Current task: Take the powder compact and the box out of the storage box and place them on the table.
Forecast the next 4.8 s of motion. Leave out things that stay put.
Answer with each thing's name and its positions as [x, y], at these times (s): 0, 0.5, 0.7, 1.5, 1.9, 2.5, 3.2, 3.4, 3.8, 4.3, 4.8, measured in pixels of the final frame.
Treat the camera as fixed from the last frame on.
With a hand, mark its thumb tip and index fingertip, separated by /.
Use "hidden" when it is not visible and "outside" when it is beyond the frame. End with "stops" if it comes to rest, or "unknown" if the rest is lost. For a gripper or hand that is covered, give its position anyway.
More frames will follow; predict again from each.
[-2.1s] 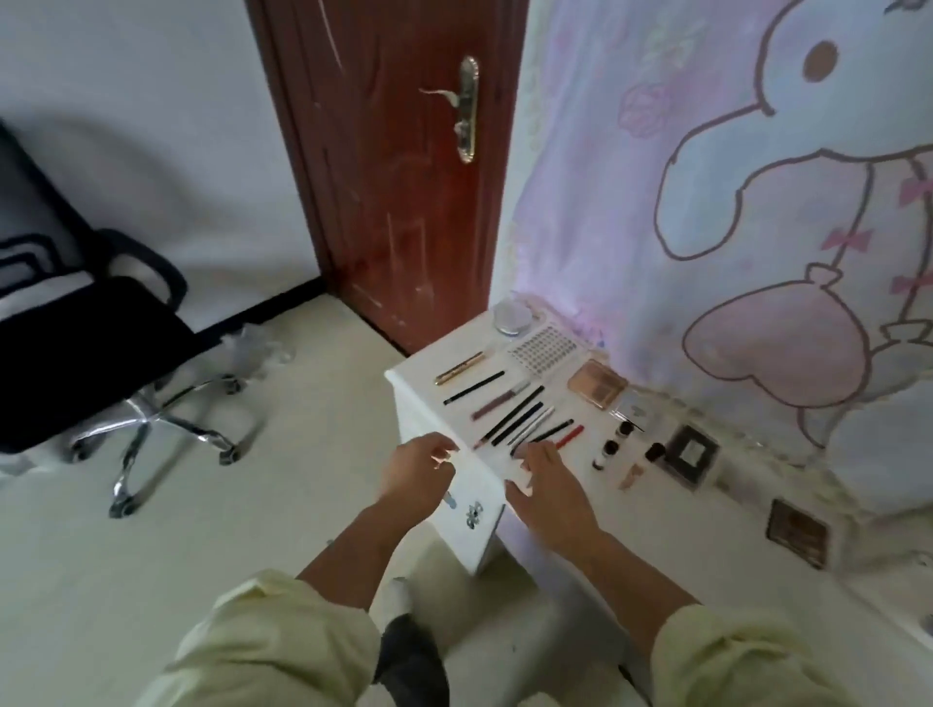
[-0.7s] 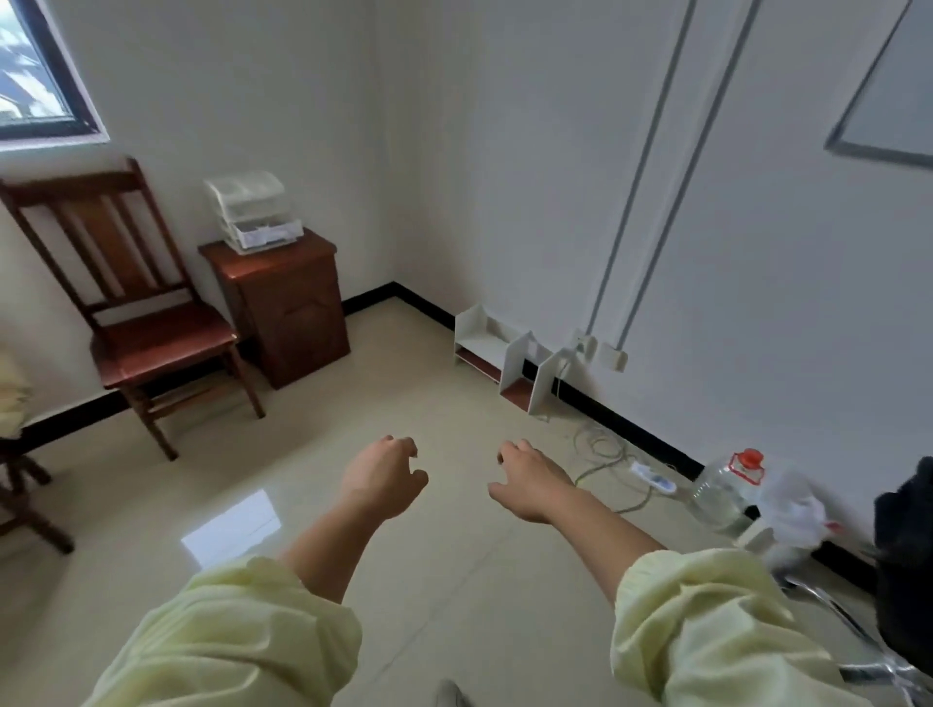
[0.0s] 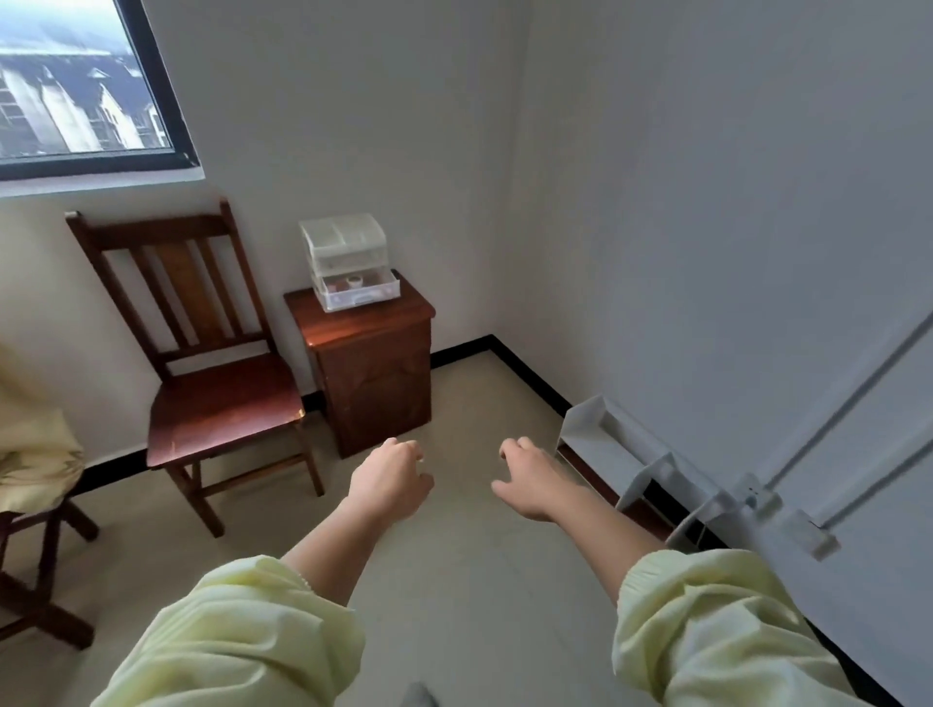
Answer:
left hand: [426, 473]/[422, 452] [373, 315]/[372, 306] [369, 291]/[367, 285] [341, 273]/[345, 273] [344, 294]/[339, 281] [350, 281]/[359, 267] [351, 285]/[359, 277] [346, 283]/[358, 272] [347, 282]/[358, 262] [345, 282]/[356, 261] [343, 277]/[361, 274]
right hand: [494, 480]/[503, 458] [421, 321]/[428, 314] [408, 293]/[413, 289] [373, 267]/[375, 267] [364, 275]/[372, 268] [366, 286]/[364, 277] [361, 283]/[368, 279] [371, 285]/[368, 281] [366, 280]/[362, 278] [369, 274]/[367, 274] [369, 274]/[369, 274]

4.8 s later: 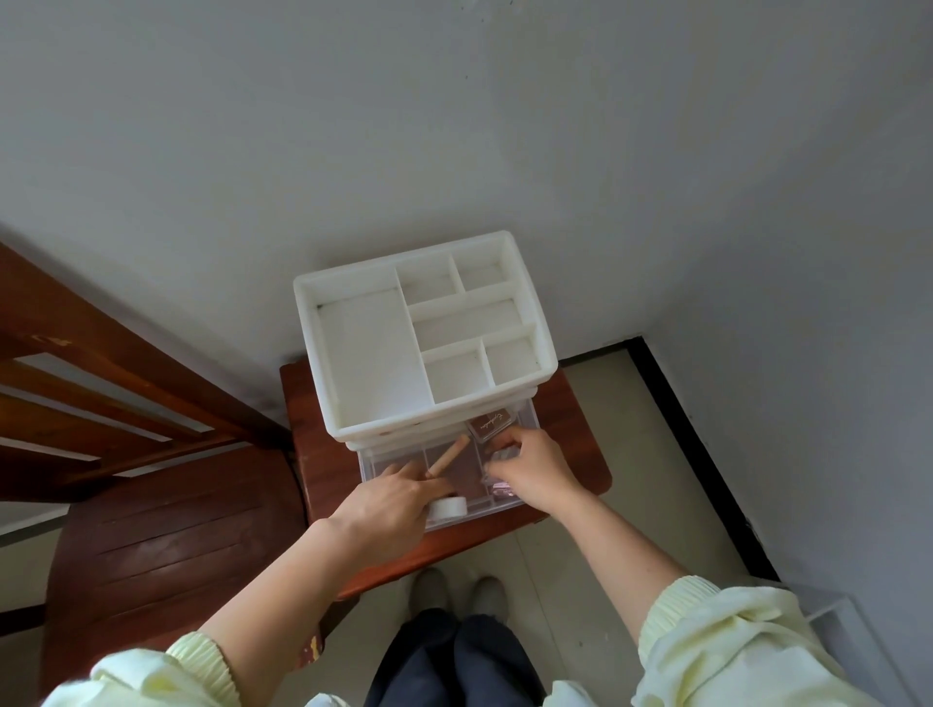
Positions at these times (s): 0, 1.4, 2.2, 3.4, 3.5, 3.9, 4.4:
round white powder compact: [446, 509] [512, 436] outside hidden hidden hidden hidden
small pink bottle: hidden [548, 487] outside hidden hidden hidden hidden
small clear square compact: [501, 456] [643, 463] hidden hidden hidden hidden hidden
pink rectangular makeup box: [503, 488] [643, 483] hidden hidden hidden hidden hidden
left hand: [421, 494]/[470, 471] [526, 467]/[540, 458] outside unknown
right hand: [491, 467]/[489, 450] [633, 449]/[629, 437] unknown

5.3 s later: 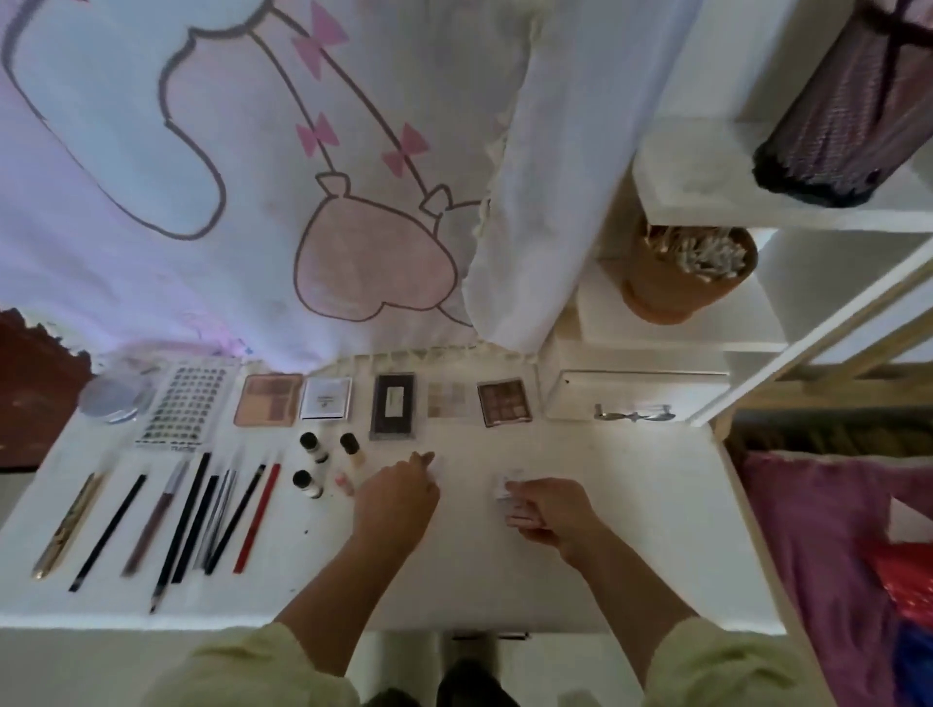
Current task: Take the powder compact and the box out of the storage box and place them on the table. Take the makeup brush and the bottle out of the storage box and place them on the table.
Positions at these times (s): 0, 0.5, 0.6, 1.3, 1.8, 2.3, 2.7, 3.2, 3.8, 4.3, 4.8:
round white powder compact: [432, 466] [459, 451] [455, 448] [442, 444] [442, 444] [442, 444] [442, 444] [442, 444] [442, 444] [442, 444] hidden
small pink bottle: hidden hidden hidden [450, 509] [450, 498] [328, 534] [284, 536] [279, 531] [297, 530] [297, 530] hidden
small clear square compact: [509, 487] [502, 444] [494, 446] [490, 451] [490, 451] [490, 451] [490, 451] [490, 451] [490, 451] hidden hidden
pink rectangular makeup box: [523, 515] [521, 485] [521, 489] [535, 446] [538, 451] [544, 452] [544, 452] [544, 452] [544, 452] hidden hidden
left hand: [428, 461]/[424, 445] [465, 507]/[439, 452] [462, 498]/[437, 444] [445, 456]/[453, 483] [449, 497]/[448, 493] [347, 523]/[328, 508] [294, 528]/[279, 504] [311, 524]/[277, 500] [312, 563]/[263, 518] outside unknown
right hand: [503, 489]/[513, 498] [501, 441]/[511, 454] [492, 443]/[509, 456] [533, 444]/[540, 424] [520, 468]/[541, 438] [438, 511]/[457, 502] [399, 522]/[433, 501] [394, 520]/[434, 503] [393, 519]/[421, 513] outside unknown

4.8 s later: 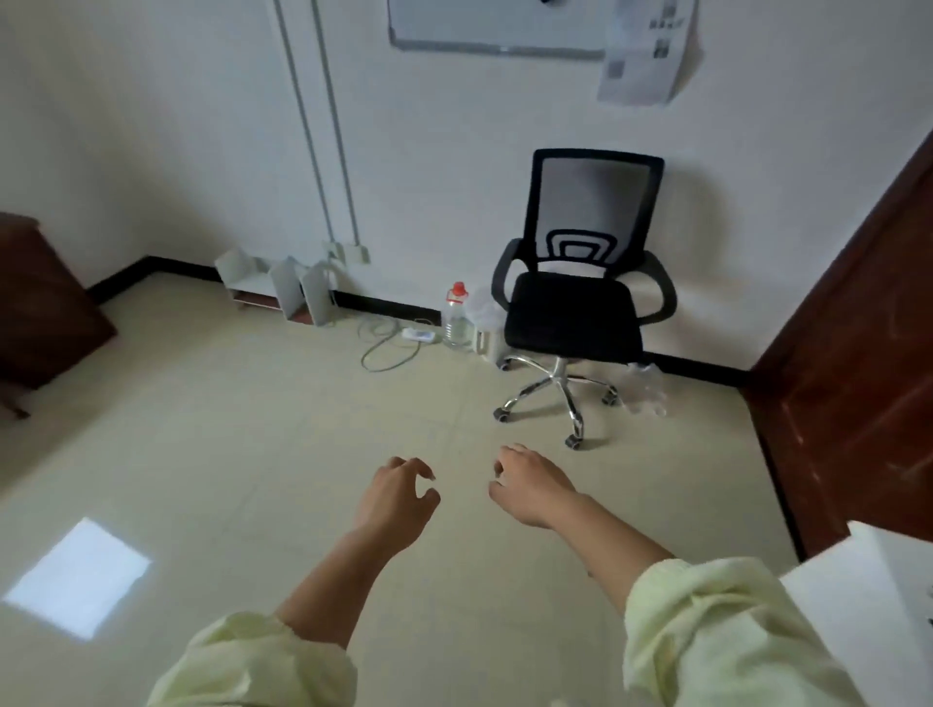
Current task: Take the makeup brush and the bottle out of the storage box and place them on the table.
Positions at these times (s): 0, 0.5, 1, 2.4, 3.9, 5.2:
left hand: [433, 484]/[433, 471] [173, 351]/[176, 344] [52, 260]/[54, 258] outside outside outside
right hand: [493, 479]/[499, 472] [222, 345]/[233, 339] [103, 247]/[114, 247] outside outside outside

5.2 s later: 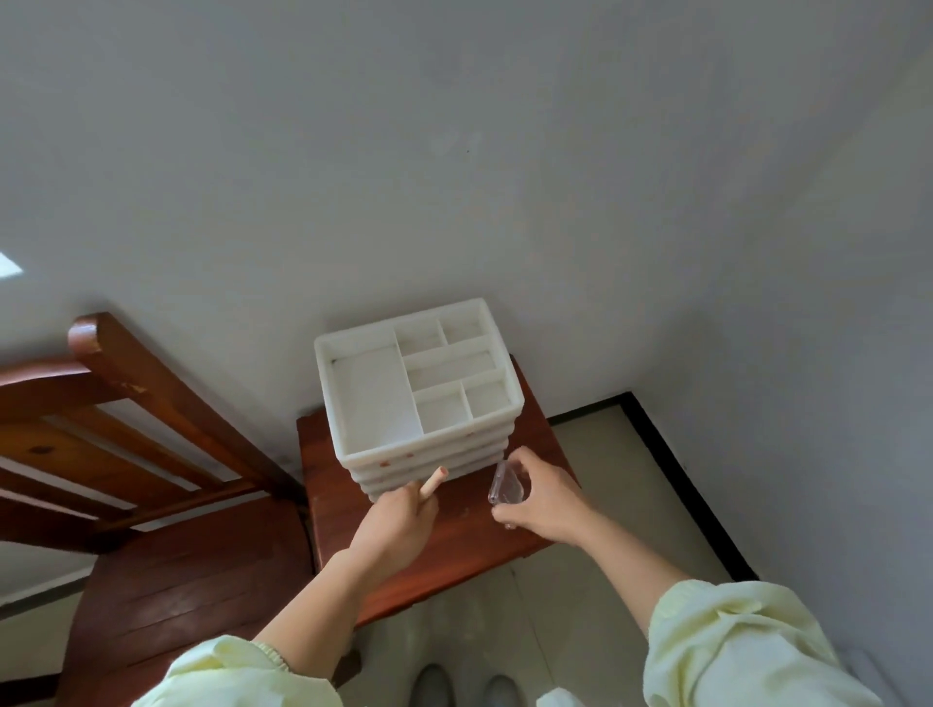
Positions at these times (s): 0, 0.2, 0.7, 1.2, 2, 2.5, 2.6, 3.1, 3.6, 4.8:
slim peach makeup tube: [432, 484] [468, 472] [766, 686] hidden hidden hidden hidden hidden hidden hidden
clear square case with label: [506, 484] [561, 505] outside hidden hidden hidden hidden hidden hidden hidden
left hand: [431, 494]/[426, 510] [476, 489]/[487, 495] [783, 638]/[755, 700] unknown
right hand: [494, 515]/[499, 475] [541, 503]/[555, 485] outside unknown

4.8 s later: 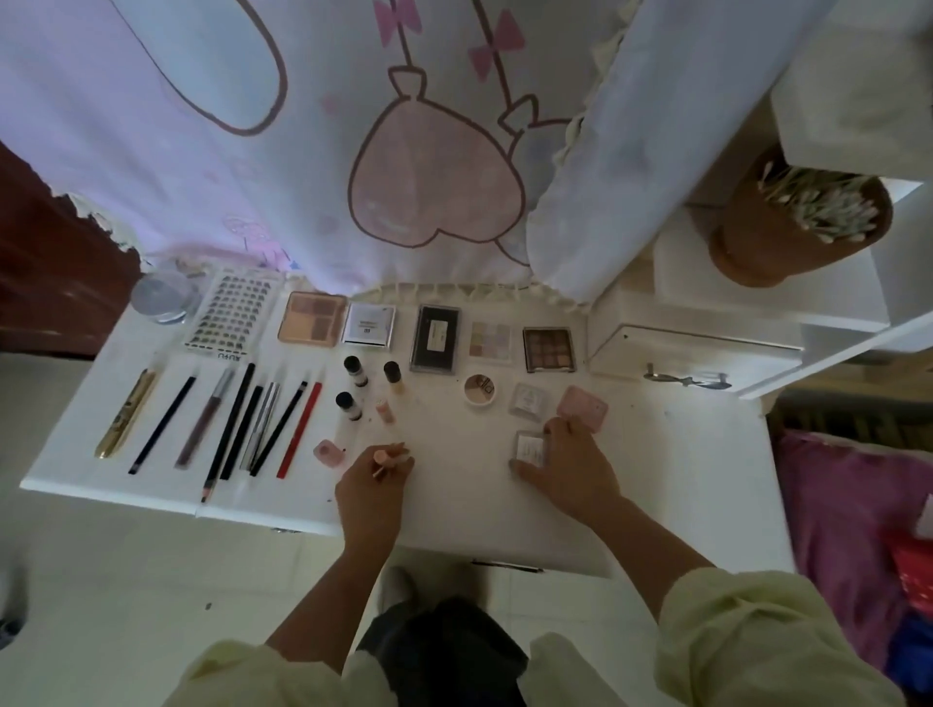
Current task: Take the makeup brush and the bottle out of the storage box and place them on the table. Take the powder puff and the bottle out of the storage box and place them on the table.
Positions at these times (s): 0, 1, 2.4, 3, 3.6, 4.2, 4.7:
slim peach makeup tube: [385, 462] [379, 464] [371, 532] hidden hidden hidden hidden
clear square case with label: [531, 450] [478, 453] [463, 560] hidden hidden hidden hidden
left hand: [404, 453]/[402, 444] [400, 463]/[388, 446] outside unknown
right hand: [512, 462]/[544, 429] [475, 476]/[489, 428] outside unknown

